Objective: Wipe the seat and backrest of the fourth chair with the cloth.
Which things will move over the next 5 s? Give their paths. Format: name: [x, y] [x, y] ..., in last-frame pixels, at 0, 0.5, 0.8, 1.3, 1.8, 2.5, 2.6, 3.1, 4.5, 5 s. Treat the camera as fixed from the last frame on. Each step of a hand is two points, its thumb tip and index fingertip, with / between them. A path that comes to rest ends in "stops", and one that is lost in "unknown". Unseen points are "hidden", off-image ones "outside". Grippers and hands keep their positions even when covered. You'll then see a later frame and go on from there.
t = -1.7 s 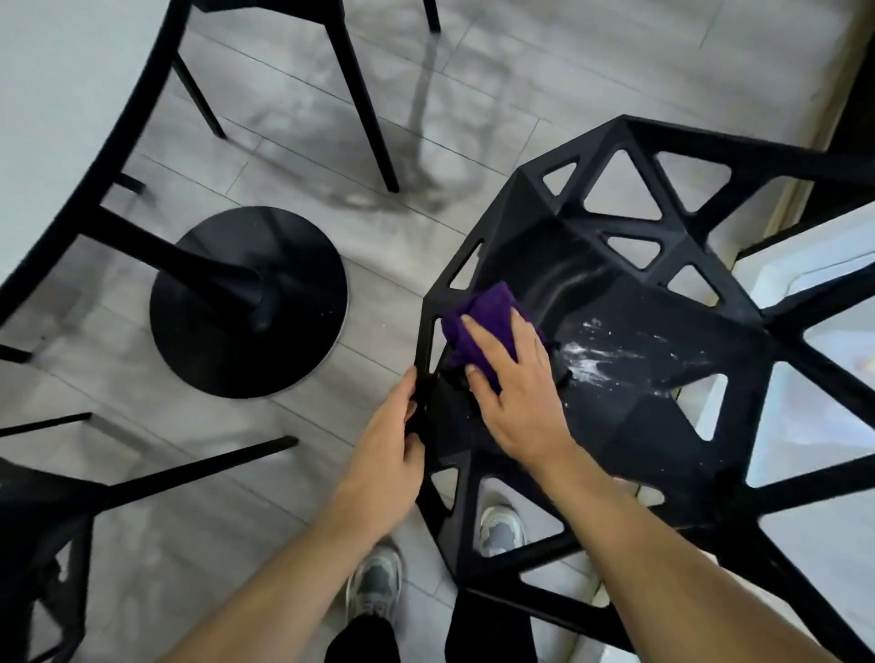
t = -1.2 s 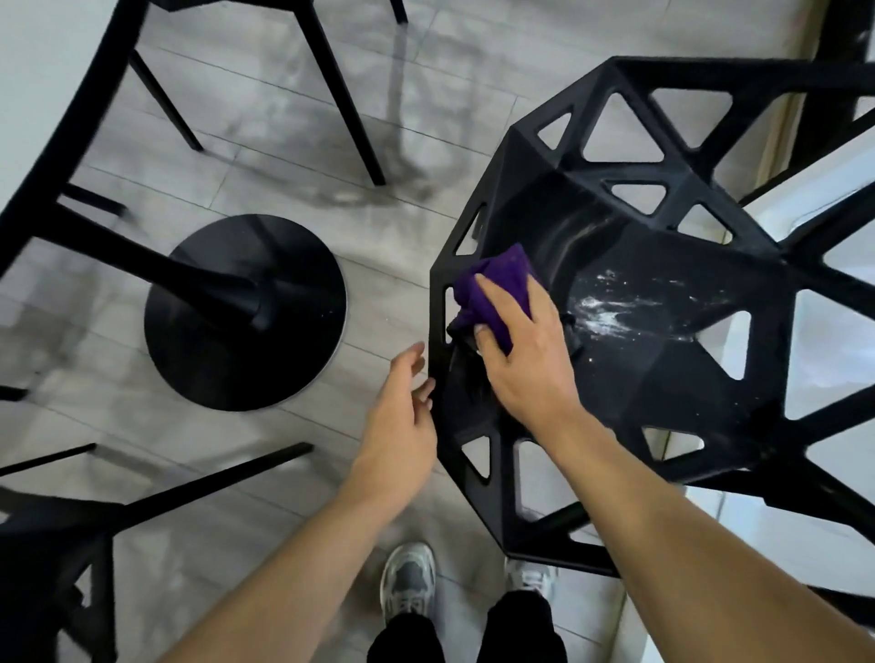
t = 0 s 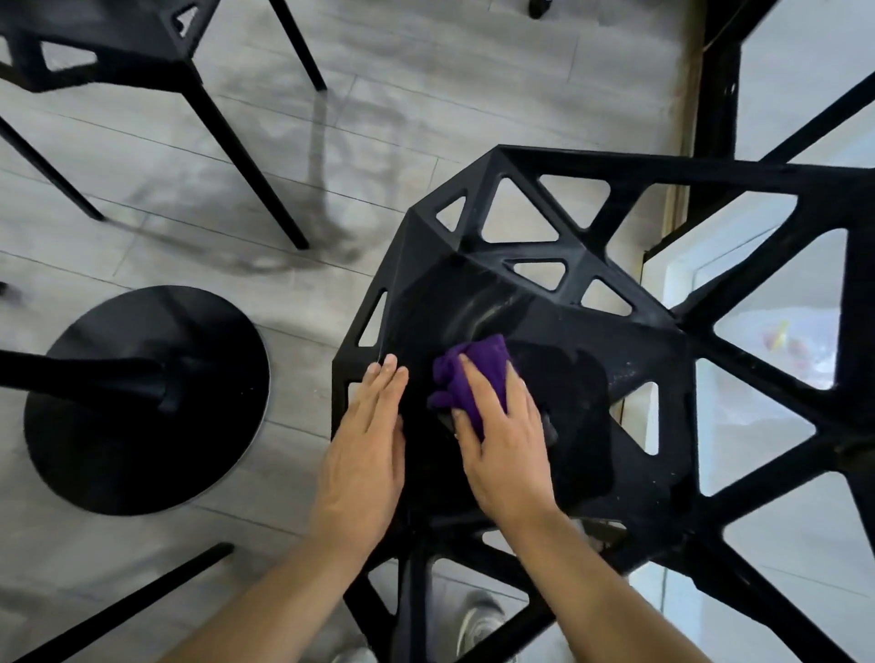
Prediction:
purple cleaning cloth: [470, 377] [473, 319] [438, 287] [479, 303] [479, 256] [560, 312] [574, 300] [595, 338] [501, 349] [365, 503]
left hand: [393, 424]/[401, 370] [406, 411]/[407, 374] [404, 416]/[405, 376] [405, 418]/[413, 377] [449, 399]/[450, 354] [450, 394]/[450, 352] [450, 393]/[451, 352] [451, 393]/[452, 351] [422, 382]/[441, 345] [291, 428]/[293, 404]
right hand: [453, 411]/[463, 358] [460, 338]/[465, 286] [430, 322]/[432, 271] [471, 336]/[475, 285] [472, 296]/[478, 246] [556, 340]/[570, 294] [561, 337]/[581, 295] [579, 366]/[599, 326] [490, 386]/[495, 342] [384, 547]/[345, 504]

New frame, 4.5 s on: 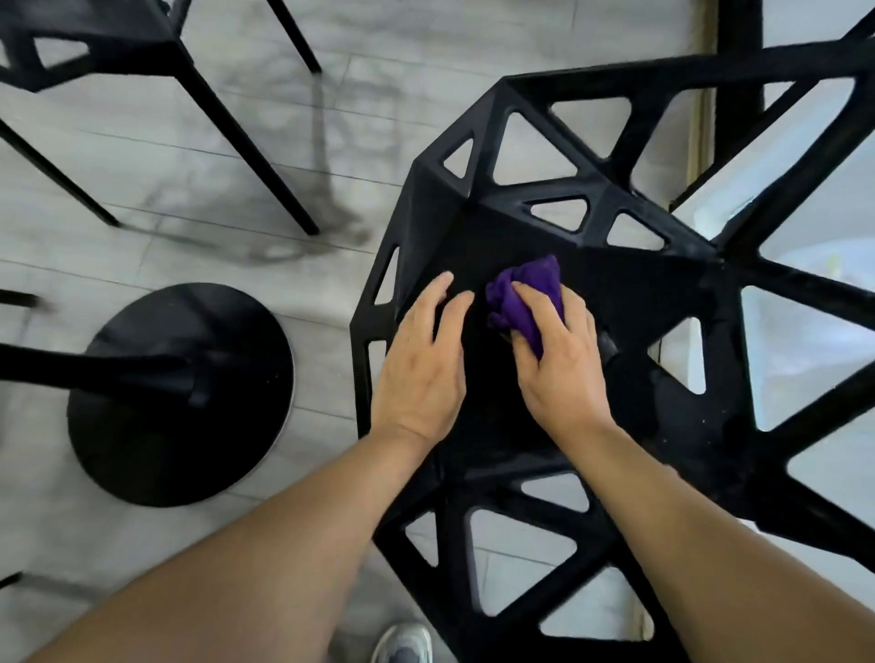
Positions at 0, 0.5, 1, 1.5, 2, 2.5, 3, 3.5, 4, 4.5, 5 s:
purple cleaning cloth: [524, 297] [394, 464] [604, 380] [540, 312] [604, 267] [539, 116] [446, 160] [528, 143] [683, 263] [653, 289] [504, 420]
left hand: [442, 337]/[459, 297] [312, 394]/[312, 371] [439, 400]/[445, 367] [456, 347]/[452, 309] [465, 347]/[465, 300] [465, 350]/[468, 302] [461, 345]/[463, 298] [464, 341]/[463, 297] [466, 338]/[462, 295] [458, 334]/[466, 295] [453, 333]/[464, 298]
right hand: [515, 338]/[517, 290] [417, 508]/[374, 465] [595, 411]/[597, 365] [539, 344]/[541, 291] [594, 292]/[609, 241] [546, 169]/[540, 93] [462, 201]/[443, 148] [551, 193]/[532, 137] [688, 327]/[699, 259] [639, 326]/[648, 281] [511, 461]/[495, 401]

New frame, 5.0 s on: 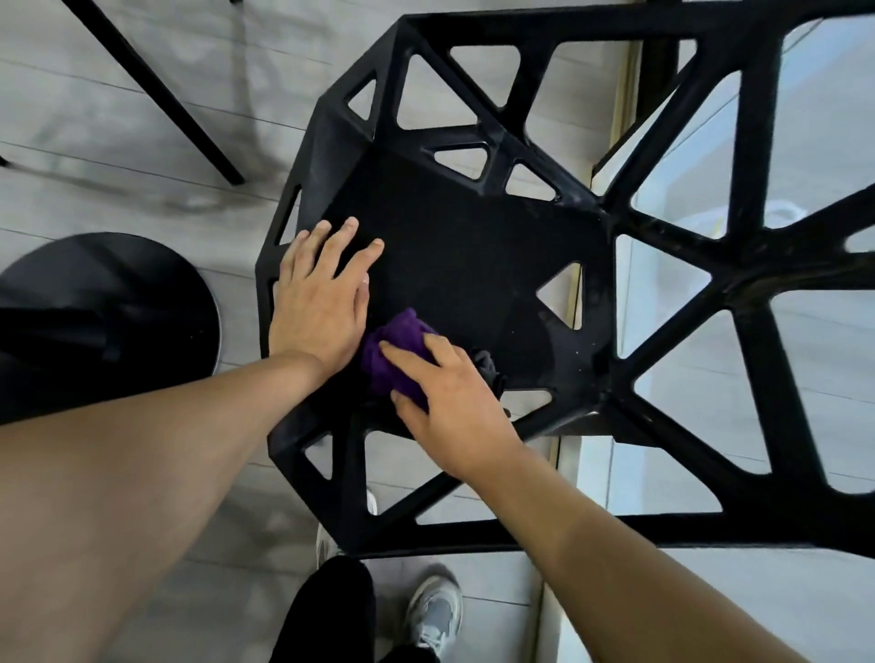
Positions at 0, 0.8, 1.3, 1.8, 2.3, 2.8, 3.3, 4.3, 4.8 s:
purple cleaning cloth: [399, 353] [512, 265] [588, 298] [591, 223] [599, 262] [587, 302] [294, 373] [441, 303] [461, 235]
left hand: [356, 275]/[368, 241] [461, 328]/[462, 275] [473, 340]/[461, 275] [474, 340]/[461, 277] [478, 335]/[463, 272] [344, 311]/[351, 261] [211, 335]/[231, 291] [379, 309]/[372, 259] [395, 274]/[386, 220]
right hand: [404, 389]/[392, 336] [524, 301]/[518, 259] [576, 343]/[596, 291] [596, 267]/[602, 206] [596, 307]/[616, 259] [557, 321]/[577, 306] [306, 412]/[285, 368] [444, 333]/[435, 291] [456, 268]/[459, 223]

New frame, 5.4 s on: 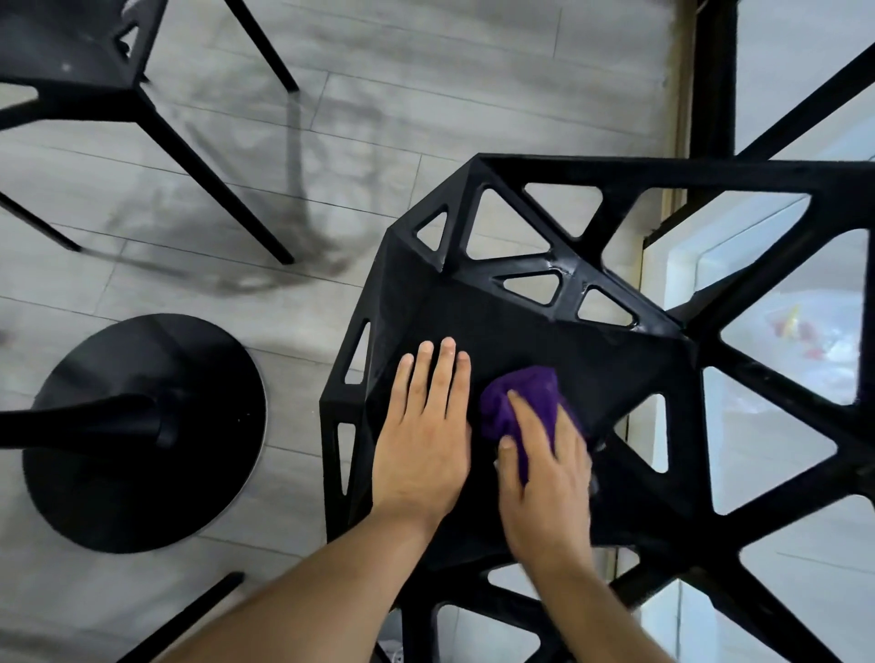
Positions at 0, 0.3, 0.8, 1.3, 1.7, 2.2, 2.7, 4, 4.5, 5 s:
purple cleaning cloth: [524, 407] [552, 388] [523, 391] [550, 337] [648, 375] [594, 479] [558, 516] [474, 519] [554, 539] [449, 631]
left hand: [456, 408]/[452, 349] [459, 406]/[452, 349] [449, 409]/[452, 349] [455, 408]/[453, 350] [456, 402]/[452, 349] [454, 406]/[454, 351] [414, 631]/[415, 553] [359, 602]/[370, 533] [342, 564]/[409, 485] [321, 554]/[408, 487]
right hand: [510, 445]/[517, 402] [554, 425]/[558, 375] [534, 419]/[530, 369] [562, 373]/[560, 327] [655, 414]/[652, 368] [590, 524]/[581, 474] [574, 552]/[561, 499] [499, 560]/[482, 511] [564, 567]/[547, 522] outside/[416, 632]

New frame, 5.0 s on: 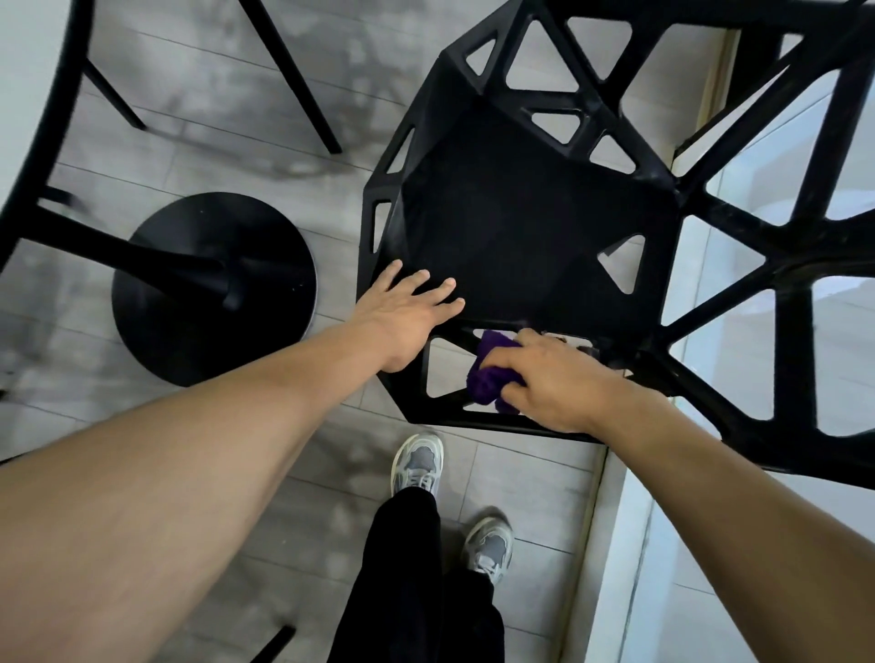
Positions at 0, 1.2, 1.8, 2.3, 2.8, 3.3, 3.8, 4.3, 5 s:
purple cleaning cloth: [494, 369] [511, 257] [665, 289] [666, 165] [717, 253] [765, 219] [848, 245] [780, 216] [694, 185]
left hand: [395, 327]/[463, 288] [417, 340]/[462, 281] [547, 334]/[550, 290] [566, 294]/[573, 248] [573, 311]/[572, 246] [599, 322]/[571, 249] [592, 325]/[570, 250] [592, 326]/[569, 247] [584, 318]/[572, 248]
right hand: [492, 387]/[468, 373] [501, 280]/[508, 253] [658, 326]/[659, 300] [662, 209]/[660, 177] [671, 255]/[673, 233] [767, 245]/[750, 225] outside/[810, 232] [829, 273]/[783, 224] [701, 224]/[694, 203]

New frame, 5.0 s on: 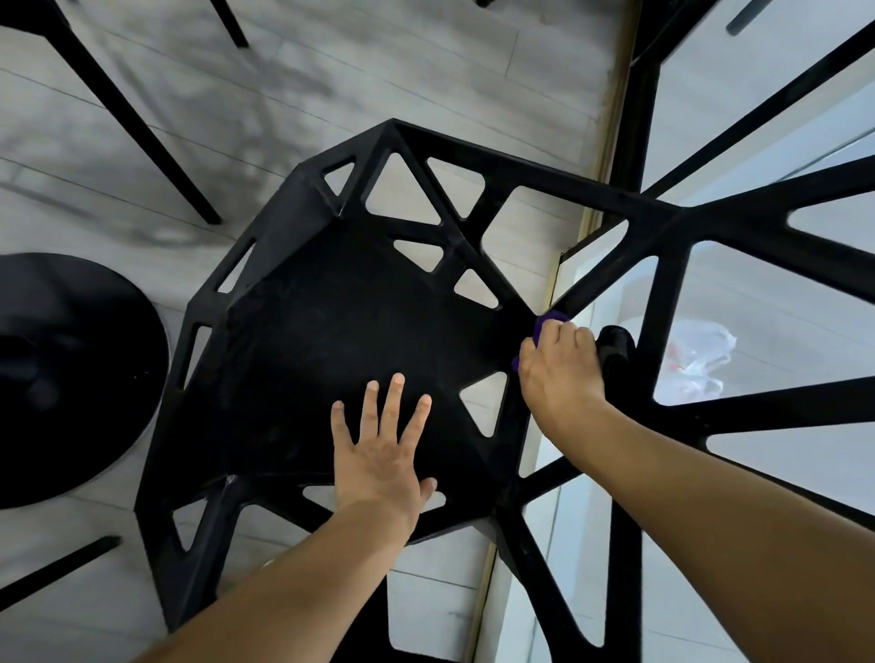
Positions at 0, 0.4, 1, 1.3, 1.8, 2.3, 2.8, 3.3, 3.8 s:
purple cleaning cloth: [545, 334] [517, 336] [520, 365] [582, 375] [527, 345] [504, 460] [462, 588] [703, 489] [664, 479]
right hand: [551, 376]/[546, 351] [520, 359]/[511, 315] [542, 390]/[528, 345] [594, 418]/[586, 373] [538, 364]/[527, 334] [521, 455]/[496, 410] [466, 573]/[456, 532] [730, 518]/[701, 433] [739, 519]/[714, 444]

